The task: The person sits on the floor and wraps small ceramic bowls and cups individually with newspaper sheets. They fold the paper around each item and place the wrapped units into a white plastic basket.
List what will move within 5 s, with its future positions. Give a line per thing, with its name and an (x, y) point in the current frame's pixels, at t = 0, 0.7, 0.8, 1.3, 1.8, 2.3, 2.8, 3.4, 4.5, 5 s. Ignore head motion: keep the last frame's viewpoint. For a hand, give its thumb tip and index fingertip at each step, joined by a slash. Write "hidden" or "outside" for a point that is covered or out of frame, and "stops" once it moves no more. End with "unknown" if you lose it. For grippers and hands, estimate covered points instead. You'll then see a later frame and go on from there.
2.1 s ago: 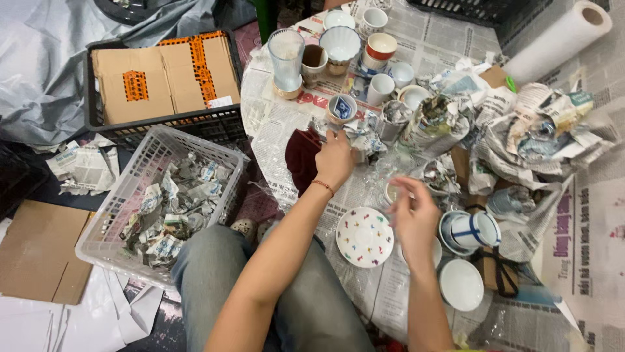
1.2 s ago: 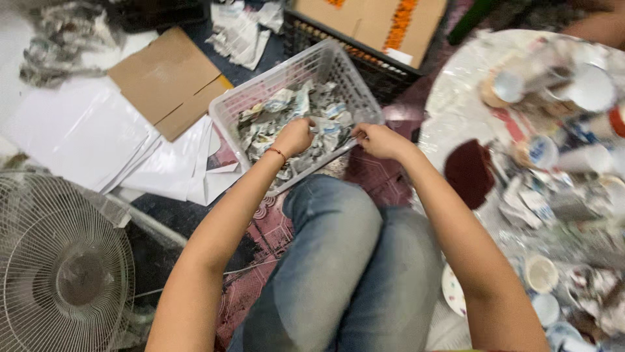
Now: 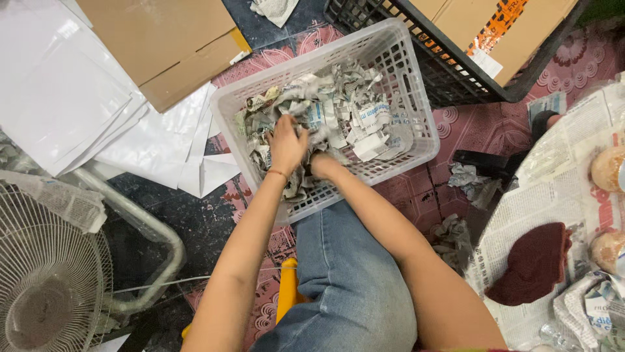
printed newspaper sheet: (371, 135) (365, 140) (365, 146) (353, 245) outside outside outside outside outside outside
left hand: (313, 115)/(299, 111) (327, 153)/(328, 132) (331, 157)/(330, 134) (309, 121)/(305, 120) (386, 142)/(358, 125) outside outside outside outside/(522, 313) outside
right hand: (308, 171)/(307, 167) (361, 118)/(359, 113) (359, 112)/(354, 109) (369, 146)/(350, 135) (398, 206)/(454, 118) outside outside outside outside outside

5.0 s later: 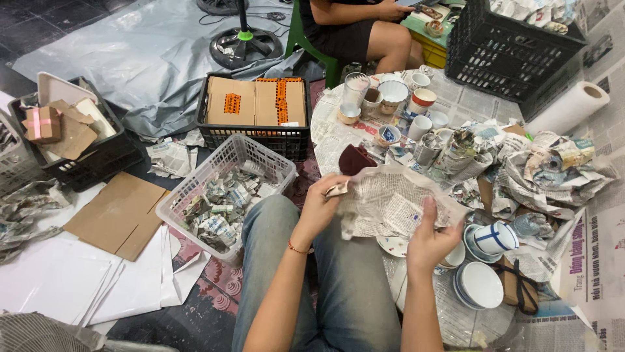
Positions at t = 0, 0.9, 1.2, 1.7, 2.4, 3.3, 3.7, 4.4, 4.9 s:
printed newspaper sheet: (395, 202) (402, 198) (404, 219) (436, 190) (407, 207) (394, 233) (388, 222) (399, 199) (389, 233)
small clear glass: hidden hidden hidden hidden hidden hidden hidden (450, 208) (397, 217)
left hand: (345, 193)/(349, 182) (345, 200)/(372, 199) (387, 241)/(380, 189) (383, 235)/(376, 183) (368, 209)/(359, 182) (372, 230)/(379, 194) (370, 234)/(372, 189) (394, 237)/(389, 184) (382, 230)/(372, 185)
right hand: (431, 202)/(444, 197) (419, 199)/(437, 188) (408, 208)/(417, 197) (423, 217)/(430, 203) (398, 225)/(425, 184) (441, 222)/(446, 209) (430, 204)/(436, 196) (468, 210)/(478, 202) (425, 217)/(417, 204)

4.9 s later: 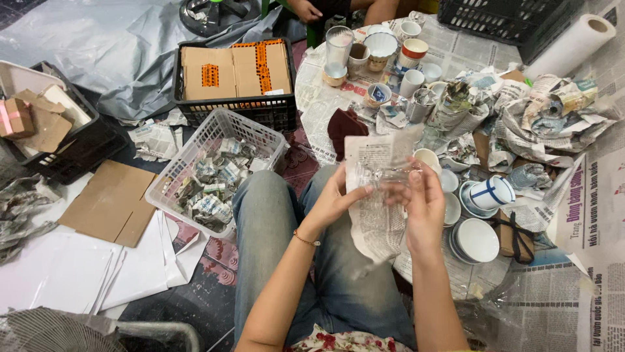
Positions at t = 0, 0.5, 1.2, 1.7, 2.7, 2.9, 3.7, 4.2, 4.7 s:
printed newspaper sheet: (379, 196) (350, 228) (336, 229) (336, 229) (329, 238) stops
small clear glass: (387, 178) (363, 186) (339, 181) (338, 180) (343, 194) (344, 194) (339, 194) hidden hidden
left hand: (371, 193)/(359, 147) (346, 192)/(349, 174) (333, 200)/(330, 175) (325, 189)/(328, 183) (327, 197)/(329, 184) (329, 204)/(322, 169) (321, 196)/(321, 183) (320, 194)/(320, 189) (322, 205)/(320, 179)
right hand: (415, 176)/(407, 162) (380, 185)/(381, 172) (348, 194)/(348, 176) (348, 195)/(343, 179) (351, 210)/(352, 202) (348, 207)/(363, 185) (344, 203)/(348, 190) (343, 212)/(344, 197) (350, 212)/(350, 198)

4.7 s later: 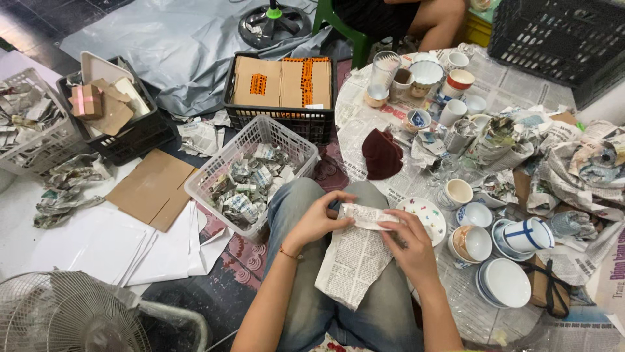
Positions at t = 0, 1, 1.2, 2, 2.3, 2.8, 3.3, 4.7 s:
printed newspaper sheet: (354, 254) (356, 244) (352, 243) (344, 250) (341, 248) (342, 246) (350, 244) (357, 239)
left hand: (353, 222)/(355, 197) (356, 235)/(349, 199) (355, 235)/(348, 199) (354, 227)/(347, 205) (350, 231)/(340, 222) (350, 230)/(341, 202) (354, 225)/(346, 200) (356, 229)/(358, 235)
right hand: (381, 234)/(382, 220) (379, 232)/(383, 218) (375, 235)/(377, 224) (372, 241)/(380, 228) (367, 243)/(374, 232) (366, 245)/(368, 236) (374, 240)/(387, 220) (368, 242)/(382, 227)

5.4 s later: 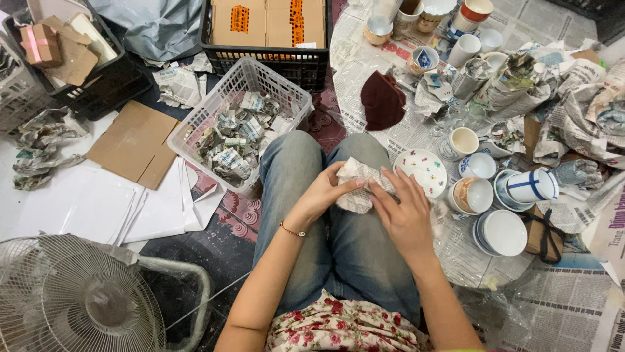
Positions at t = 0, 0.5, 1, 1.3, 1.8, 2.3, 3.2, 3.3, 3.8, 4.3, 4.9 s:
printed newspaper sheet: (359, 185) (380, 182) (421, 169) (420, 181) (413, 170) (416, 171) (410, 163) (406, 155) (407, 151) (381, 114) (369, 121)
left hand: (360, 182)/(359, 169) (360, 196)/(367, 172) (397, 184)/(412, 155) (408, 184)/(415, 160) (402, 175)/(409, 153) (401, 178)/(413, 155) (401, 169)/(407, 151) (398, 164)/(402, 147) (399, 164)/(402, 145) (387, 134)/(372, 105) (382, 135)/(382, 138)
right hand: (373, 199)/(373, 182) (388, 197)/(399, 169) (421, 185)/(441, 145) (427, 196)/(437, 172) (419, 192)/(423, 178) (428, 181)/(436, 172) (413, 174)/(421, 169) (408, 171)/(412, 165) (415, 165)/(423, 159) (374, 124)/(387, 98) (369, 122)/(377, 92)

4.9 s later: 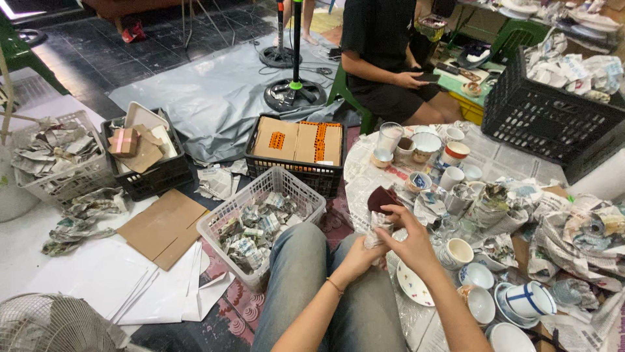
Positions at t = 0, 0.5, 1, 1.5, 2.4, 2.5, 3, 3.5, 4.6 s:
printed newspaper sheet: (378, 230) (409, 229) (514, 231) (492, 246) hidden hidden hidden hidden hidden
newspaper piece with blue lettering: hidden hidden hidden hidden hidden hidden (275, 222) (285, 221) (287, 166)
left hand: (389, 243)/(389, 246) (414, 251)/(408, 232) (444, 235)/(446, 202) (449, 242)/(455, 214) (354, 193)/(357, 187) (326, 192)/(329, 187) (253, 245)/(249, 236) (273, 221)/(276, 212) (278, 179)/(280, 174)
right hand: (377, 230)/(384, 207) (412, 226)/(417, 206) (518, 232)/(532, 217) (488, 238)/(507, 230) (356, 204)/(362, 197) (329, 201)/(332, 194) (277, 215)/(280, 210) (298, 218)/(292, 220) (303, 173)/(305, 167)

